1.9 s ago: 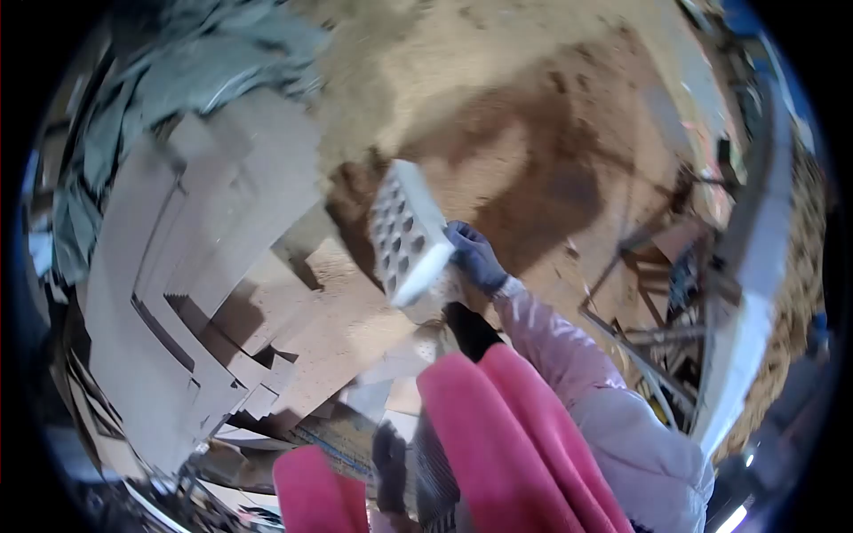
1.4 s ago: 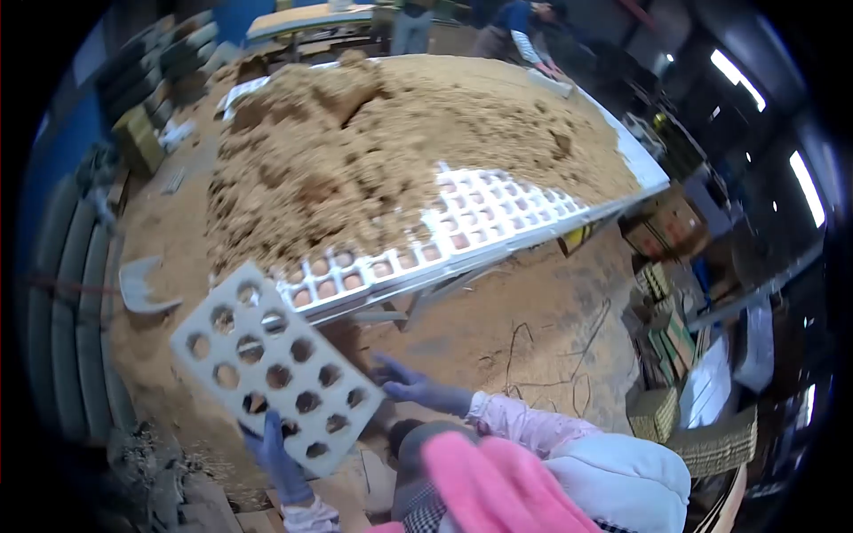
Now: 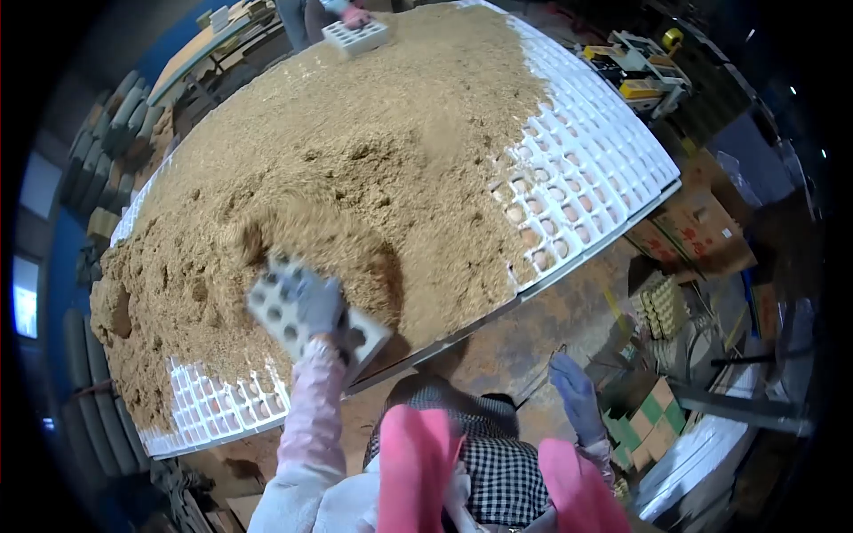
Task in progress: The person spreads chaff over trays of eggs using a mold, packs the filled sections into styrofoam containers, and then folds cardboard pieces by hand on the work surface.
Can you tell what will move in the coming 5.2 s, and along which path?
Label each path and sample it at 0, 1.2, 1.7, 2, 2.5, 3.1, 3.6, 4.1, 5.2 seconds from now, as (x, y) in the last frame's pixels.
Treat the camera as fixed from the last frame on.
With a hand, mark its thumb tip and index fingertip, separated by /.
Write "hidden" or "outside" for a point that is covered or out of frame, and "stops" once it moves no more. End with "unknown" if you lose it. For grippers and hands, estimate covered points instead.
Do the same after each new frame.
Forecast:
white foam mold with holes: (315, 317) (439, 111) (411, 290) (538, 146) (444, 213) (432, 106) (556, 98) (550, 76) (629, 110)
left hand: (330, 279)/(305, 269) (462, 100)/(455, 89) (423, 250)/(393, 250) (547, 127)/(533, 110) (455, 171)/(425, 167) (443, 82)/(436, 77) (574, 105)/(563, 91) (566, 68)/(550, 58) (645, 144)/(641, 133)
right hand: (556, 375)/(557, 358) (631, 169)/(630, 156) (660, 146)/(662, 134) (660, 149)/(660, 144) (655, 145)/(653, 143) (657, 144)/(655, 141) (656, 148)/(654, 145) (639, 134)/(633, 137) (654, 144)/(636, 109)

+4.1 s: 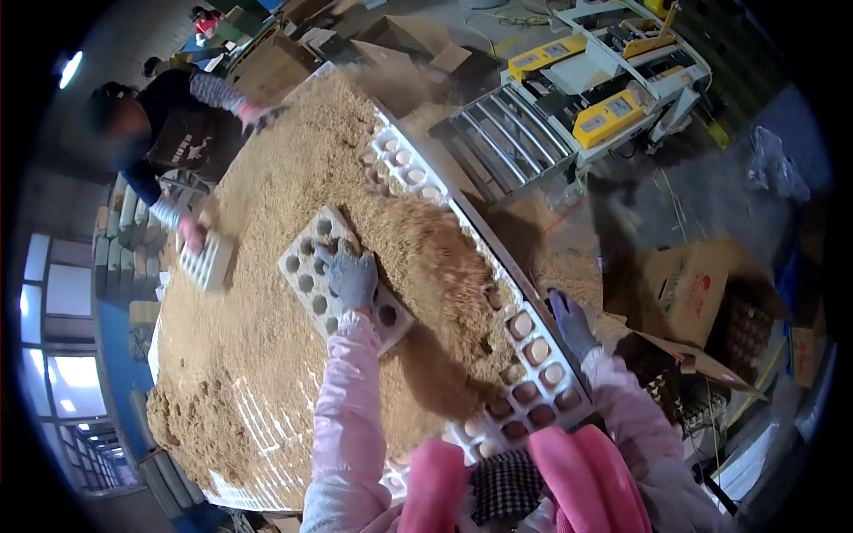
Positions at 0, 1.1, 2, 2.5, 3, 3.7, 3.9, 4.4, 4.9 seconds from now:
white foam mold with holes: (344, 282) (425, 382) (343, 353) (581, 430) (467, 410) (449, 142) (362, 143) (290, 339) (570, 361)
left hand: (365, 255)/(342, 241) (455, 432)/(457, 411) (390, 446)/(355, 445) (480, 451)/(461, 434) (353, 485)/(331, 481) (317, 432)/(294, 426) (315, 430)/(291, 425) (354, 422)/(344, 409) (479, 463)/(469, 436)
right hand: (555, 296)/(551, 291) (470, 438)/(425, 401) (371, 370)/(345, 365) (551, 438)/(561, 406) (454, 431)/(458, 414) (414, 145)/(434, 134) (339, 162)/(347, 149) (317, 347)/(298, 358) (570, 391)/(563, 357)

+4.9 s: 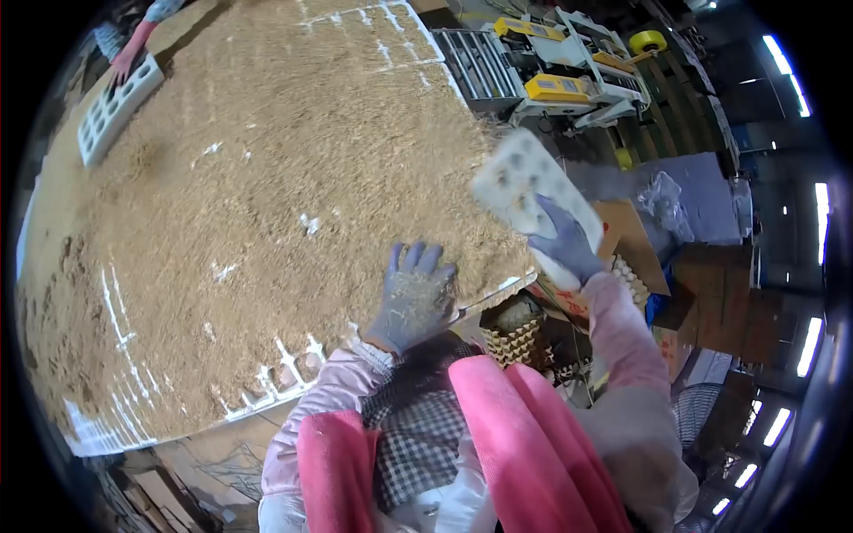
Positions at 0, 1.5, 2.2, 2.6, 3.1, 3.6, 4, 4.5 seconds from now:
white foam mold with holes: (537, 207) (98, 182) (300, 377) (139, 410) (102, 218) (75, 347) (140, 380) (91, 421)
left hand: (448, 304)/(445, 263) (157, 392)/(135, 388) (185, 410)/(169, 396) (133, 455)/(122, 452) (128, 435)/(114, 431) (119, 424)/(100, 400) (88, 430)/(78, 420) (97, 451)/(88, 439)
right hand: (530, 239)/(532, 200) (99, 217)/(96, 195) (269, 382)/(289, 346) (153, 441)/(134, 415) (92, 242)/(97, 207) (89, 379)/(76, 355) (135, 381)/(129, 360) (99, 440)/(86, 423)

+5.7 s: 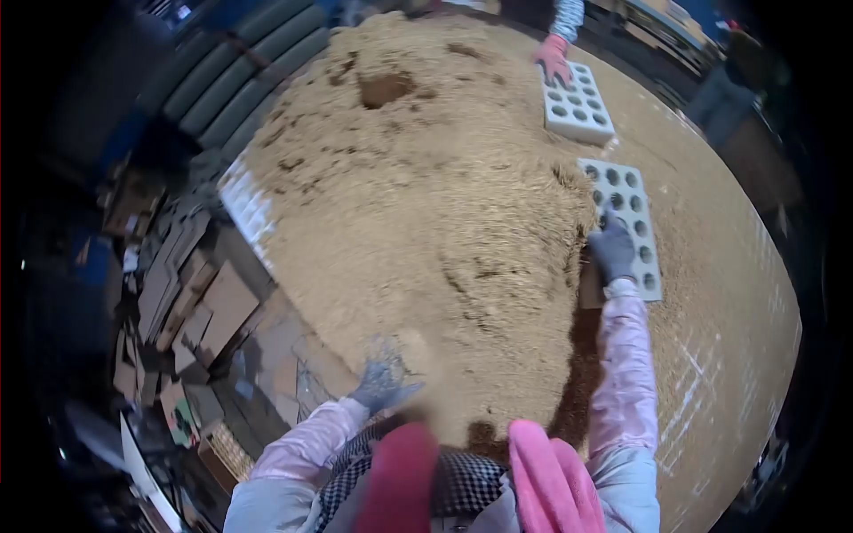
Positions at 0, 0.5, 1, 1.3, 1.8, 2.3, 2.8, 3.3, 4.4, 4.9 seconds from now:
white foam mold with holes: (620, 229) (557, 364) (328, 168) (482, 325) (413, 286) (438, 170) (303, 103) (369, 284) (264, 194) (366, 310)
left hand: (417, 386)/(401, 351) (389, 360)/(408, 356) (272, 175)/(274, 161) (242, 223)/(240, 203) (249, 224)/(244, 197) (231, 181)/(235, 177) (225, 177)/(233, 177) (230, 190)/(234, 179) (223, 177)/(231, 173) (226, 172)/(228, 160)
right hand: (600, 236)/(617, 215) (536, 350)/(564, 346) (300, 149)/(316, 136) (430, 307)/(454, 283) (383, 269)/(432, 272) (418, 168)/(430, 169) (276, 118)/(286, 109) (348, 273)/(384, 276) (245, 208)/(252, 193) (354, 283)/(367, 290)

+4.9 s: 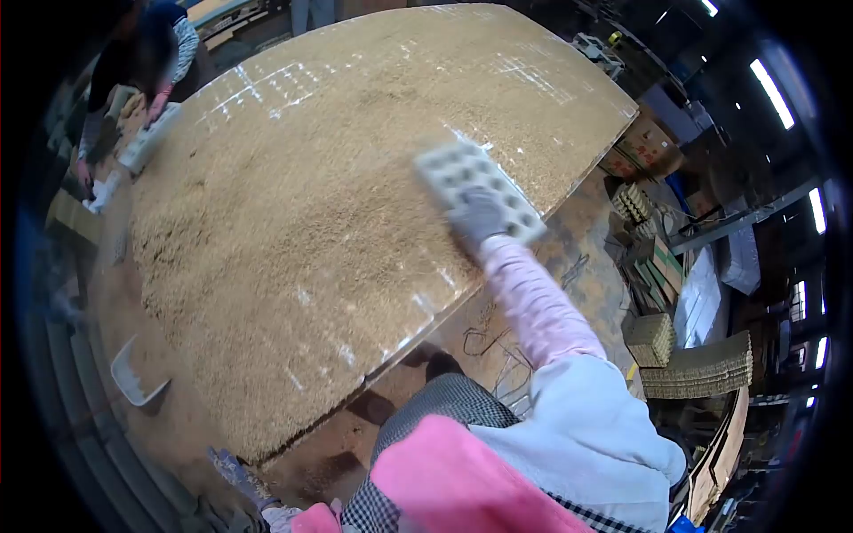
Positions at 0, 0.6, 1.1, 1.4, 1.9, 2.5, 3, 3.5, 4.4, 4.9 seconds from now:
white foam mold with holes: (480, 196) (484, 111) (331, 223) (462, 171) (243, 371) (391, 140) (209, 276) (282, 258) (337, 146) (306, 370)
left hand: (233, 451)/(215, 448) (313, 300)/(279, 286) (309, 325)/(280, 315) (228, 434)/(226, 432) (224, 457)/(229, 441) (236, 435)/(222, 436) (232, 435)/(222, 435) (239, 451)/(229, 449) (252, 433)/(221, 434) (232, 468)/(226, 462)
right hand: (451, 213)/(458, 203) (448, 90)/(458, 84) (319, 211)/(309, 190) (392, 194)/(406, 176) (218, 419)/(199, 398) (296, 158)/(314, 134) (163, 325)/(153, 309) (218, 339)/(210, 314) (252, 172)/(267, 160) (290, 378)/(286, 367)

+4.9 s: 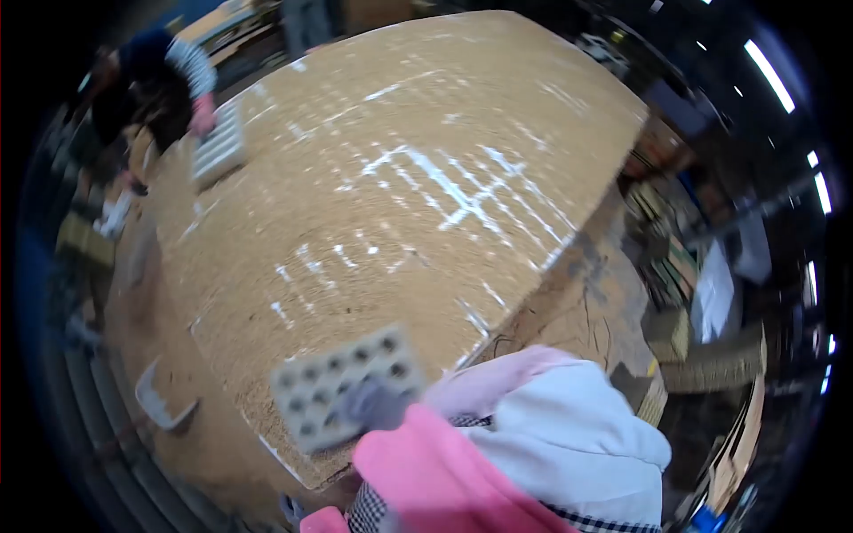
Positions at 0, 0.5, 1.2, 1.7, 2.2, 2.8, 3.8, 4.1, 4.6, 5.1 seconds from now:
white foam mold with holes: (346, 388) (563, 429) (574, 384) (574, 384) (574, 384) (574, 384) hidden hidden hidden hidden
chaff-filled styrofoam egg trays: (367, 380) (367, 380) (367, 380) (372, 377) (364, 383) (361, 379) (477, 99) (485, 100) stops
chaff-filled styrofoam egg trays: (296, 282) (296, 282) (296, 282) (296, 282) (296, 282) (296, 282) (296, 282) (296, 282) (301, 303) (371, 266)
left hand: (287, 491)/(279, 486) (378, 405)/(382, 398) (520, 329)/(507, 312) (268, 456)/(279, 450) (285, 453)/(283, 444) (269, 470)/(282, 455) (452, 102)/(430, 103) (234, 329)/(224, 326) (225, 380)/(221, 375) (271, 372)/(274, 358)
right hand: (354, 404)/(349, 394) (580, 419)/(586, 404) (599, 340)/(591, 336) (466, 372)/(469, 346) (455, 346)/(452, 346) (450, 366)/(456, 348) (537, 89)/(530, 92) (408, 284)/(394, 265) (359, 270)/(357, 272) (484, 232)/(468, 232)

